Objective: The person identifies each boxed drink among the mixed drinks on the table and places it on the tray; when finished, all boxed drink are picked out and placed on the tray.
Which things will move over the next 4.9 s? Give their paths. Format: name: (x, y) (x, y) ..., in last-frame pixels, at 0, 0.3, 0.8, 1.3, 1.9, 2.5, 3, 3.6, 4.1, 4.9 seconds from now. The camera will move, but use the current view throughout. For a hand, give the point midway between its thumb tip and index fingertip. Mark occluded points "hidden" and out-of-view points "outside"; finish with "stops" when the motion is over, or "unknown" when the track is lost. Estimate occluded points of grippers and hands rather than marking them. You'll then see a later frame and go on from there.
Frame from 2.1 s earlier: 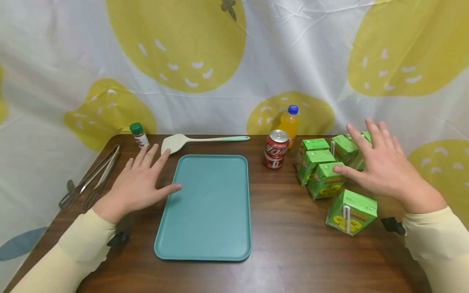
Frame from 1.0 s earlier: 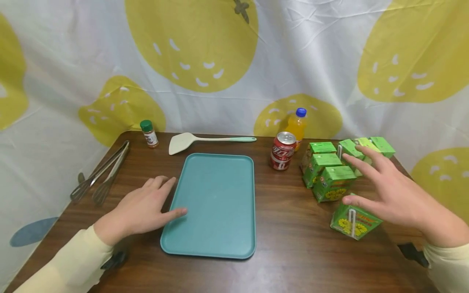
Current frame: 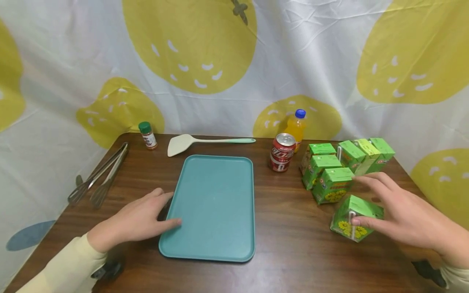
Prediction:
green juice box: (355, 218) (355, 218) (356, 218) (356, 218) (349, 217) (321, 213) (286, 194) (259, 178) (239, 170) (213, 167)
right hand: (348, 198) (348, 205) (350, 209) (352, 211) (347, 209) (320, 205) (287, 187) (260, 170) (240, 162) (215, 160)

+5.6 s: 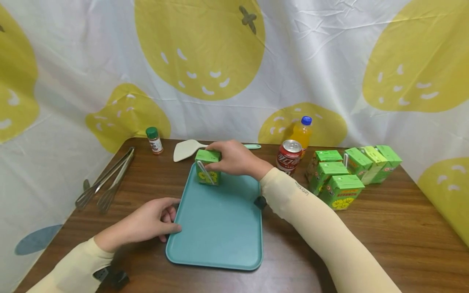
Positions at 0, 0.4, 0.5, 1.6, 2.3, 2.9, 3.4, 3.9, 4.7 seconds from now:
green juice box: (208, 168) (205, 164) (203, 164) (197, 163) stops
right hand: (210, 160) (206, 156) (205, 155) (200, 155) (217, 156) (239, 165) (263, 172) (293, 173) (331, 177)

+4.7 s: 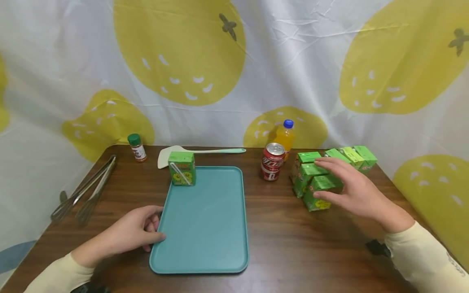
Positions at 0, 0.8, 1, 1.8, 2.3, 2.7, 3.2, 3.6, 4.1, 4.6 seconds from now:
right hand: (314, 178) (320, 178) (320, 178) (324, 185) (324, 193) (322, 190) (322, 188) (322, 189) (323, 188) (318, 191)

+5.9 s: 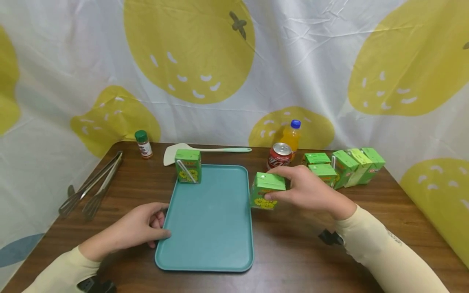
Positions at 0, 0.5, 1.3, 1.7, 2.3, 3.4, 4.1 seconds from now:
green juice box: (267, 191) (236, 186) (198, 185) (189, 185) (186, 183) stops
right hand: (266, 187) (236, 183) (202, 180) (194, 179) (190, 176) (193, 173) (256, 164)

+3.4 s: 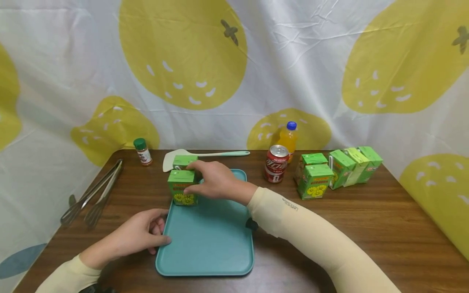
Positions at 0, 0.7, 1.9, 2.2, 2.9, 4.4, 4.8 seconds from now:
right hand: (192, 178) (253, 166) (311, 170) (310, 172) (310, 174) (314, 179) (314, 180)

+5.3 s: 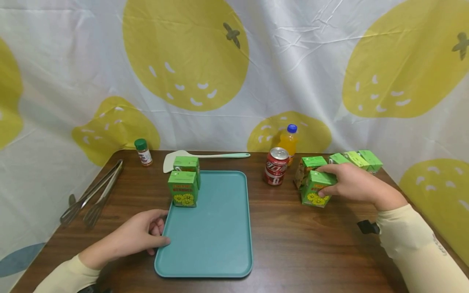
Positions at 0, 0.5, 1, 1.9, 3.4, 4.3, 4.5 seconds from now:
green juice box: (317, 189) (316, 190) (312, 189) (291, 188) (228, 196) (202, 208) (198, 209)
right hand: (313, 180) (312, 181) (308, 180) (290, 182) (228, 190) (203, 201) (200, 202)

